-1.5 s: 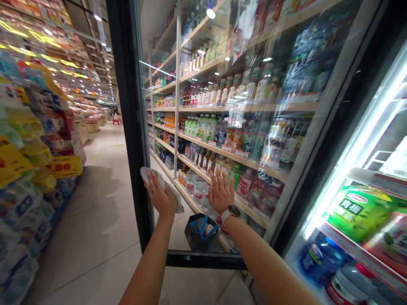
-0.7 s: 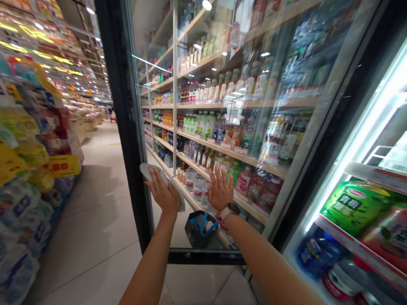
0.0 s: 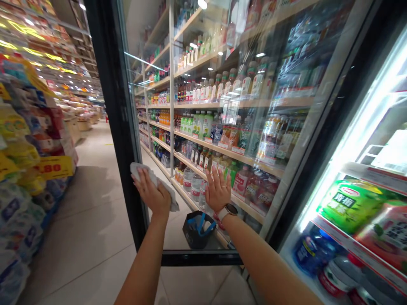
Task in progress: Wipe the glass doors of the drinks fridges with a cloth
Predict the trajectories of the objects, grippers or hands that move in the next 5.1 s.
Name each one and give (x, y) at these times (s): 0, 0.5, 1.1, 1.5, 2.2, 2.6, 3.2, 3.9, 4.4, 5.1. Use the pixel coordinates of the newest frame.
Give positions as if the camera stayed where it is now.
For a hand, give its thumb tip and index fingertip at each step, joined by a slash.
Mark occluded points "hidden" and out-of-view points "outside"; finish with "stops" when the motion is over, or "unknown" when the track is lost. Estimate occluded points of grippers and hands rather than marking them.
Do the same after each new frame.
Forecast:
white cleaning cloth: (151, 184) (192, 181) (199, 188) (152, 184) (179, 182) (171, 186) (152, 188) (164, 185) (193, 187) (156, 186)
left hand: (162, 181)/(147, 169) (194, 189)/(195, 177) (202, 194)/(202, 183) (166, 184)/(155, 171) (187, 190)/(187, 178) (189, 192)/(175, 181) (166, 189)/(156, 176) (175, 190)/(168, 176) (200, 196)/(197, 183) (170, 193)/(159, 181)

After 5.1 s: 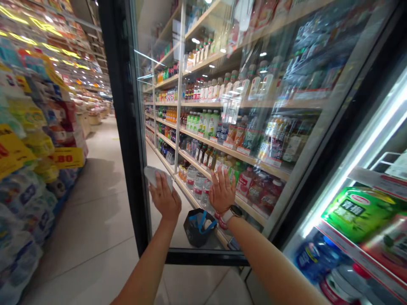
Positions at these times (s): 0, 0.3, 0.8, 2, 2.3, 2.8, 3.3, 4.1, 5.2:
white cleaning cloth: (160, 180) (200, 187) (154, 181) (203, 189) (188, 181) (168, 182) (185, 181) (199, 184) (194, 183)
left hand: (173, 189)/(163, 175) (204, 199)/(208, 187) (166, 188)/(156, 175) (205, 197)/(206, 185) (192, 191)/(193, 178) (181, 188)/(170, 175) (188, 191)/(191, 179) (206, 193)/(209, 182) (198, 193)/(202, 182)

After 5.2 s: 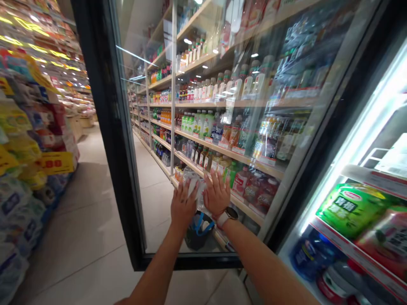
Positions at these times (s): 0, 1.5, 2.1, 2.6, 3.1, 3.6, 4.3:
white cleaning cloth: (188, 186) (180, 187) (143, 184) (192, 188) (142, 184) (191, 191) (195, 188)
left hand: (192, 197)/(195, 185) (190, 195)/(186, 182) (156, 190)/(149, 176) (201, 198)/(204, 188) (153, 191)/(143, 177) (197, 199)/(202, 189) (198, 200)/(199, 188)

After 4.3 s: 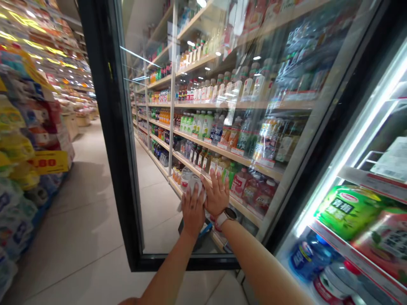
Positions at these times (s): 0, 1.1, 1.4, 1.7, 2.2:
white cleaning cloth: (195, 189) (185, 181) (142, 185) (170, 184) (159, 183)
left hand: (197, 200)/(199, 188) (192, 191)/(192, 179) (155, 192)/(147, 178) (180, 193)/(176, 180) (167, 192)/(163, 179)

